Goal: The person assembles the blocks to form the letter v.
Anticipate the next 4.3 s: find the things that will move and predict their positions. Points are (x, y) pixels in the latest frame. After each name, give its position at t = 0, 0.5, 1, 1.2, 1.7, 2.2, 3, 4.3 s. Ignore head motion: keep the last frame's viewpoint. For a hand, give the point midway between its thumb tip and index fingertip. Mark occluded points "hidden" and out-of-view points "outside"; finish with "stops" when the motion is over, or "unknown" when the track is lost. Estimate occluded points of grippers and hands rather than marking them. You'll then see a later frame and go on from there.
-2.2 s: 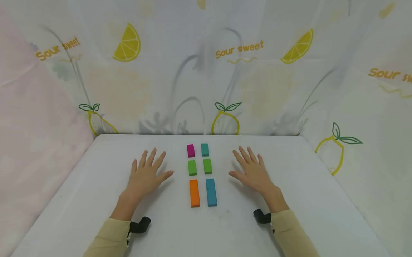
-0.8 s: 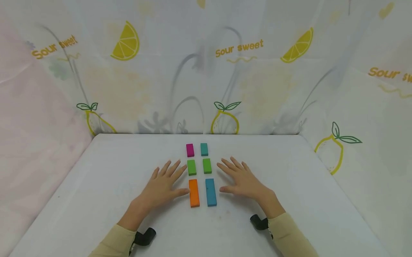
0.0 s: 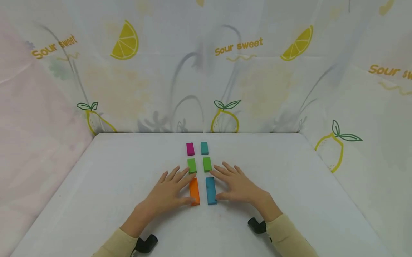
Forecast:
long orange block: (194, 191) (194, 191) (194, 191) (194, 191) (195, 191) (195, 192) (195, 196) (195, 203)
left hand: (192, 188) (194, 194) (194, 195) (194, 195) (194, 195) (194, 196) (193, 199) (193, 208)

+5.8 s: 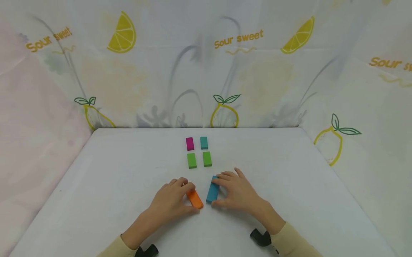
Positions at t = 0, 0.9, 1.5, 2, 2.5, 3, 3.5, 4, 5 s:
left hand: (193, 202) (193, 202) (193, 202) (193, 203) (192, 202) (191, 204) (199, 215) (204, 219) (206, 221)
right hand: (209, 193) (206, 198) (206, 198) (206, 196) (206, 196) (209, 190) (210, 182) (210, 174) (209, 166)

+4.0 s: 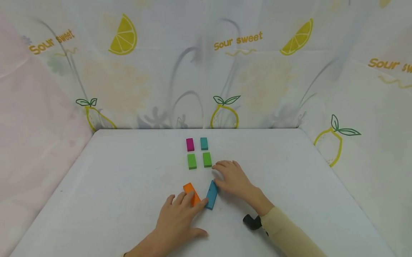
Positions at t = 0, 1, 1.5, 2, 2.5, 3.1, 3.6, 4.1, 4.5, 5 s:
short green block: (207, 160) (207, 160) (207, 160) (207, 160) (207, 160) (207, 161) (209, 160) (212, 162) (214, 163) (217, 165)
right hand: (210, 175) (208, 166) (205, 161) (203, 161) (203, 161) (203, 161) (205, 161) (208, 163) (211, 165) (213, 167)

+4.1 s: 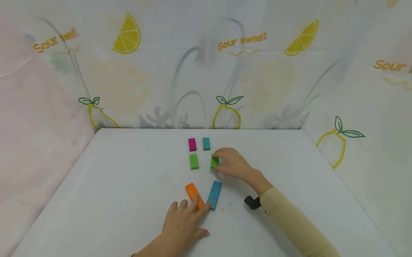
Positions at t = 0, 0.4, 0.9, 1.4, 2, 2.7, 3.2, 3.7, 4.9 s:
short green block: (214, 162) (217, 164) (219, 166) (221, 168) (221, 171) stops
right hand: (211, 163) (213, 165) (216, 167) (217, 170) (216, 173) (216, 175) stops

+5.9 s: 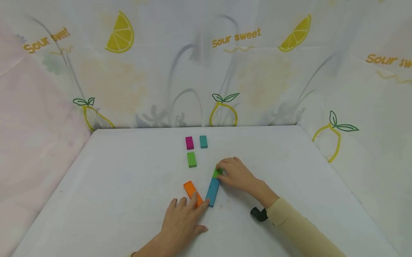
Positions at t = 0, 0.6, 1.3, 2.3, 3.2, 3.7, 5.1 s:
right hand: (213, 175) (214, 176) (217, 166) (214, 156) (205, 144) (202, 139) (199, 144)

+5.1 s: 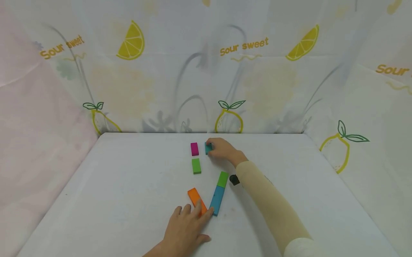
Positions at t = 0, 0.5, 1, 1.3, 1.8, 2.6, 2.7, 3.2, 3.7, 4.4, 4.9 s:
short teal block: (209, 148) (209, 149) (211, 147) (214, 147) (218, 149) (220, 152) (220, 153) (221, 156) (224, 158) (226, 162) (227, 164)
right hand: (205, 149) (205, 150) (207, 147) (210, 147) (214, 149) (215, 153) (215, 154) (218, 157) (220, 160) (221, 164) (222, 166)

